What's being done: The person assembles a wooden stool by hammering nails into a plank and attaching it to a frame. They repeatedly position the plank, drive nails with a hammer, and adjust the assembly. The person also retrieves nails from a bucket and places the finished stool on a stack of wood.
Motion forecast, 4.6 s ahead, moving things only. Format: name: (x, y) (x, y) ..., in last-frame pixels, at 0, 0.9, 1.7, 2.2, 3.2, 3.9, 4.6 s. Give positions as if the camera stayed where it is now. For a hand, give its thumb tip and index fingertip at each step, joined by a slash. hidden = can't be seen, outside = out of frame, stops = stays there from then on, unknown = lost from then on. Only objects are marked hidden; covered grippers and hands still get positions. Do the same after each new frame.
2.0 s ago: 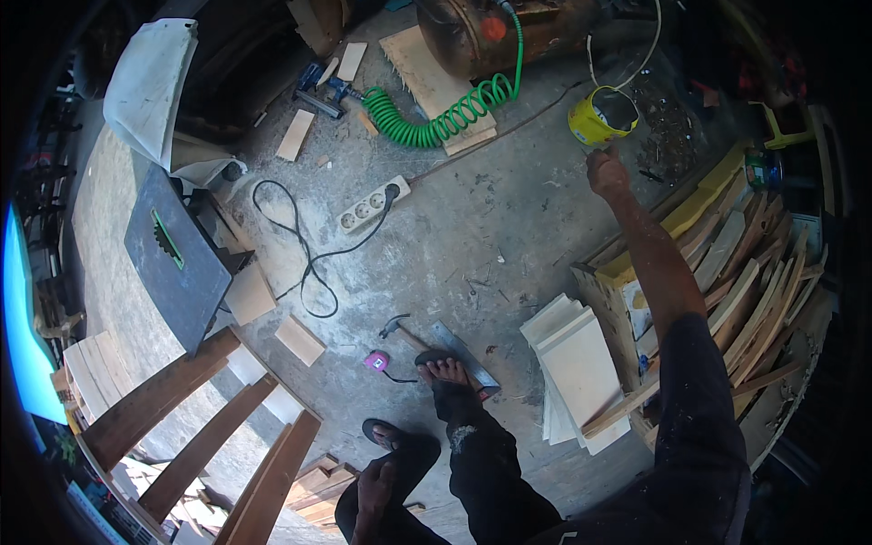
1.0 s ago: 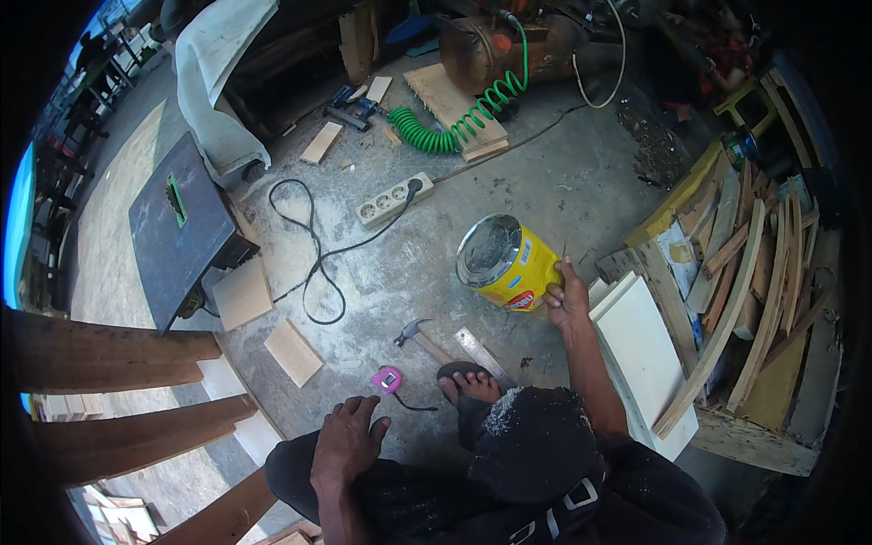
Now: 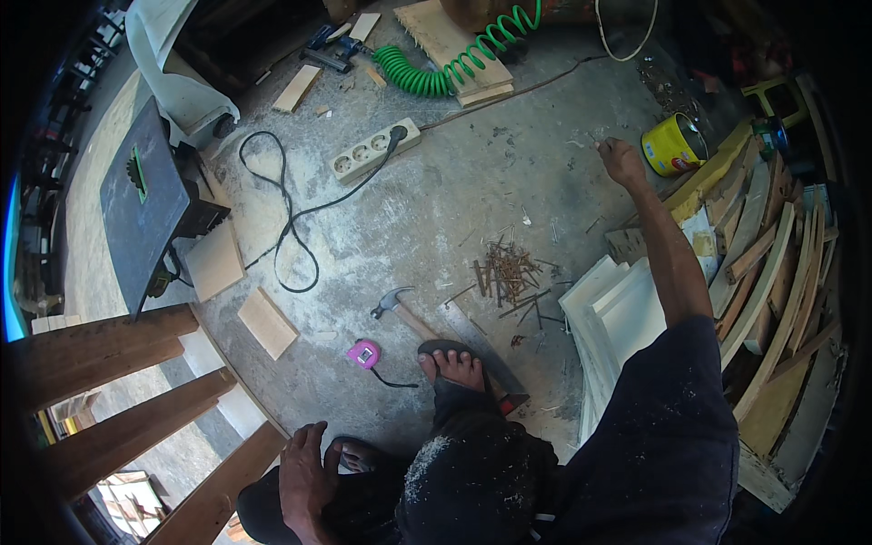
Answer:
claw hammer with wooden handle: (414, 322) (414, 322) (377, 335) (416, 288) (86, 341) (120, 470) (110, 483)
slatted wooden frame with pale end planks: (136, 429) (136, 429) (136, 429) (103, 435) (125, 475) (121, 467) (107, 491)
left hand: (336, 446)/(323, 424) (355, 444)/(340, 419) outside unknown
right hand: (595, 143)/(603, 149) (473, 292)/(469, 284) (328, 360)/(327, 333) (427, 308)/(429, 281) (83, 345)/(87, 316) (100, 436)/(105, 406) (103, 487)/(94, 450)

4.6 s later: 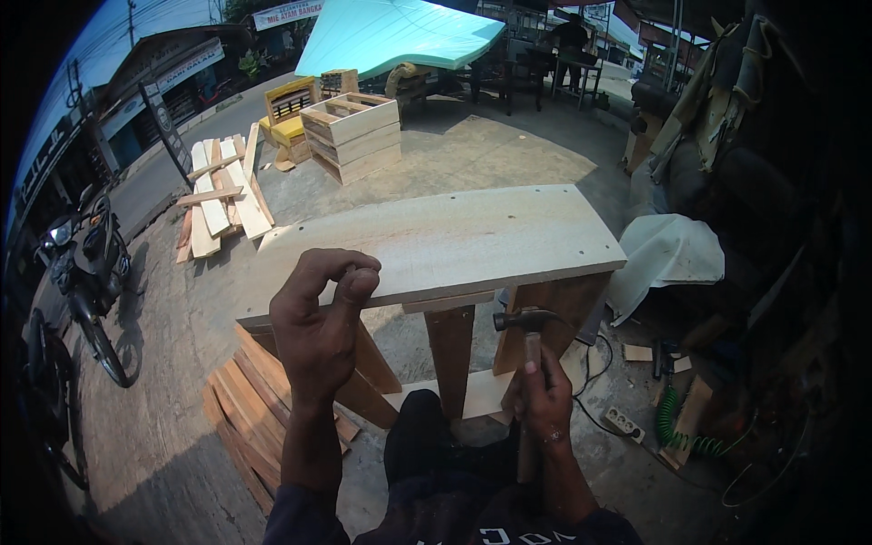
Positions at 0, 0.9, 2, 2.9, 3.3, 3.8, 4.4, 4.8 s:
claw hammer with wooden handle: (531, 371) (590, 381) (639, 99) (747, 98) (569, 262) (805, 135) (578, 298) (639, 234)
long dark nail: (365, 267) (460, 247) (468, 242) (467, 265) stops
left hand: (361, 265)/(367, 265) (477, 214)/(478, 214) (484, 243)/(482, 244) (386, 233)/(366, 215) stops
right hand: (528, 363)/(525, 342) (590, 393)/(579, 361) (628, 202)/(615, 146) (690, 186)/(671, 127) (704, 182)/(691, 129) (763, 189)/(727, 158) (613, 294)/(623, 237) (643, 284)/(643, 229)

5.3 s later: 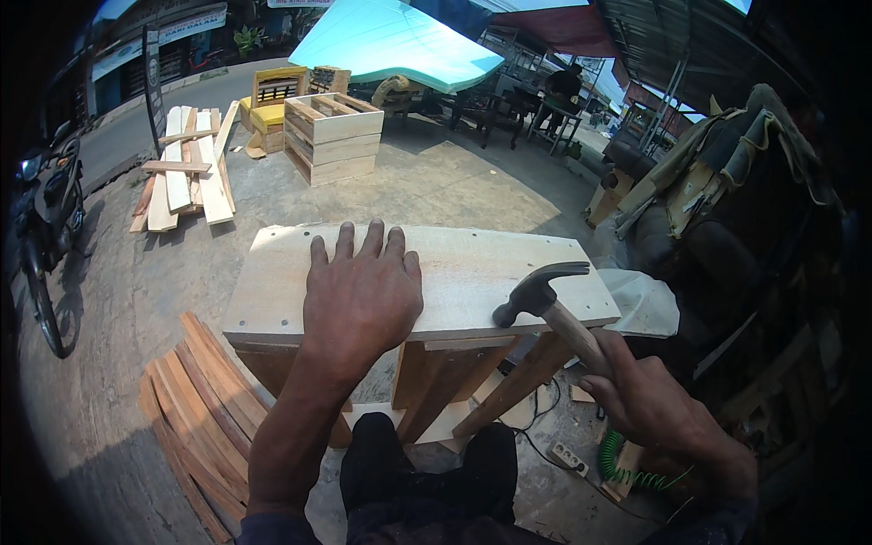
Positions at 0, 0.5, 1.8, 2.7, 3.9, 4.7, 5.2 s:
claw hammer with wooden handle: (586, 346) (796, 218) (584, 436) (463, 539) (528, 478) (654, 419) (604, 250)
long dark nail, slightly bent: hidden hidden hidden hidden (540, 454) (482, 275) (471, 281)
left hand: (404, 257)/(387, 230) (402, 255)/(383, 228) (434, 265)/(423, 231) (340, 248)/(346, 229) (519, 456)/(524, 446) (457, 259)/(457, 253) (461, 269)/(459, 262)
right hand: (667, 321)/(664, 284) (760, 217)/(726, 203) (566, 444)/(566, 450) (531, 542)/(540, 538) (521, 467)/(521, 461) (626, 428)/(636, 403) (649, 301)/(637, 220)

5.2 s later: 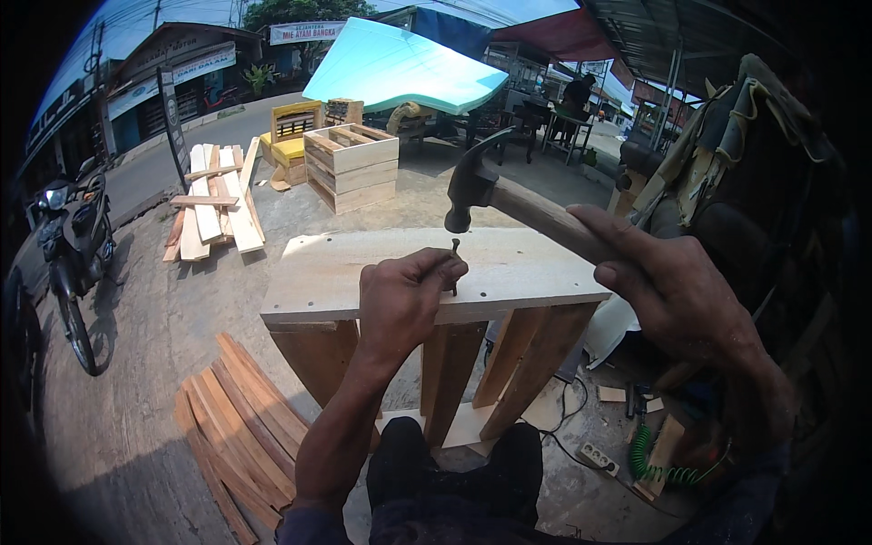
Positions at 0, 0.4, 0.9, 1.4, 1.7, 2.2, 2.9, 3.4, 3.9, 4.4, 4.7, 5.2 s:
claw hammer with wooden handle: (570, 232) (614, 152) (555, 251) (685, 81) (679, 59) (531, 280) (527, 308) (736, 107) (520, 283) (644, 160) (551, 235) (551, 327)
long dark nail, slightly bent: (455, 267) (450, 265) (448, 285) stops
left hand: (454, 264)/(454, 260) (455, 264)/(453, 259) (375, 242)/(357, 233) (366, 243)/(353, 217) (366, 256)/(354, 223) (371, 261)/(360, 225) (373, 257)/(363, 227) (374, 249)/(366, 223) (376, 252)/(372, 236) (375, 253)/(372, 237) stops
right hand: (609, 266)/(587, 198) (608, 257)/(589, 186) (607, 245)/(589, 172) (667, 200)/(640, 145) (672, 149)/(653, 104) (653, 223)/(650, 187) (745, 160)/(716, 149) (729, 188)/(709, 170) (663, 270)/(656, 260) (671, 263)/(675, 250) (629, 316)/(640, 292) (626, 333)/(645, 332)

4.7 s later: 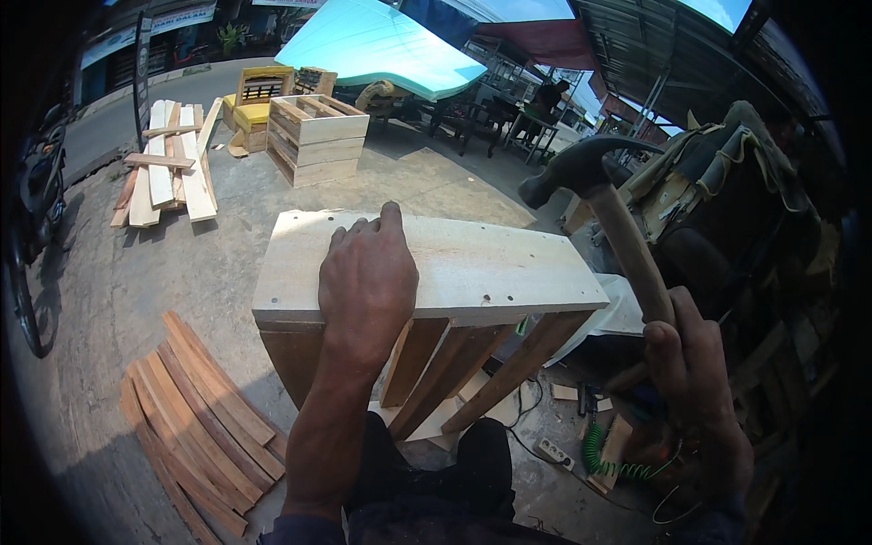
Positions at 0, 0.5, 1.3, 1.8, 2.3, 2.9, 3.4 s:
claw hammer with wooden handle: (638, 266) (601, 344) (513, 520) (495, 544) outside stops
slatted wooden frame with pale end planks: (426, 324) (426, 324) (425, 318) (424, 305) (435, 322) (369, 313) (367, 321)
left hand: (390, 241)/(386, 226) (391, 247)/(388, 228) (384, 284)/(372, 276) (418, 224)/(384, 213) (397, 234)/(366, 227) (346, 179)/(347, 170) (324, 210)/(338, 206)
right hand: (659, 336)/(662, 315) (639, 349)/(649, 348) outside outside outside outside/(529, 542) (513, 541)/outside

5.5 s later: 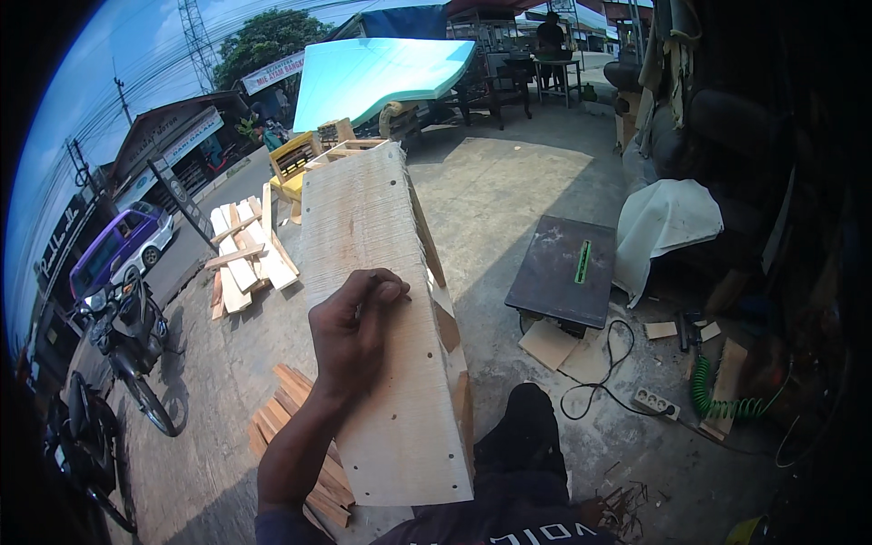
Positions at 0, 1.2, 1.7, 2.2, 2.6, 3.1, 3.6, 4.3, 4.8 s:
claw hammer with wooden handle: hidden (599, 473) (481, 297) (377, 242) (389, 210) (600, 21) (298, 216) (442, 68) outside
slatted wooden frame with pale end planks: (392, 327) (392, 327) (392, 327) (392, 327) (387, 299) (402, 297) stops
long dark nail: (405, 294) (396, 284) (391, 263) (394, 259) (378, 240) stops
left hand: (387, 288)/(397, 290) (379, 269)/(390, 274) (398, 263)/(399, 257) (399, 266)/(405, 255) (335, 243)/(338, 257) (335, 244)/(347, 262) (339, 247)/(350, 262) (337, 249)/(348, 266) (339, 251)/(349, 270)
right hand: (585, 504)/(601, 498) (603, 450)/(617, 444) (573, 323)/(579, 256) (551, 275)/(534, 191) (552, 253)/(546, 171) (615, 55)/(601, 35) (478, 217)/(455, 177) (539, 112)/(528, 58) (501, 92)/(513, 62)

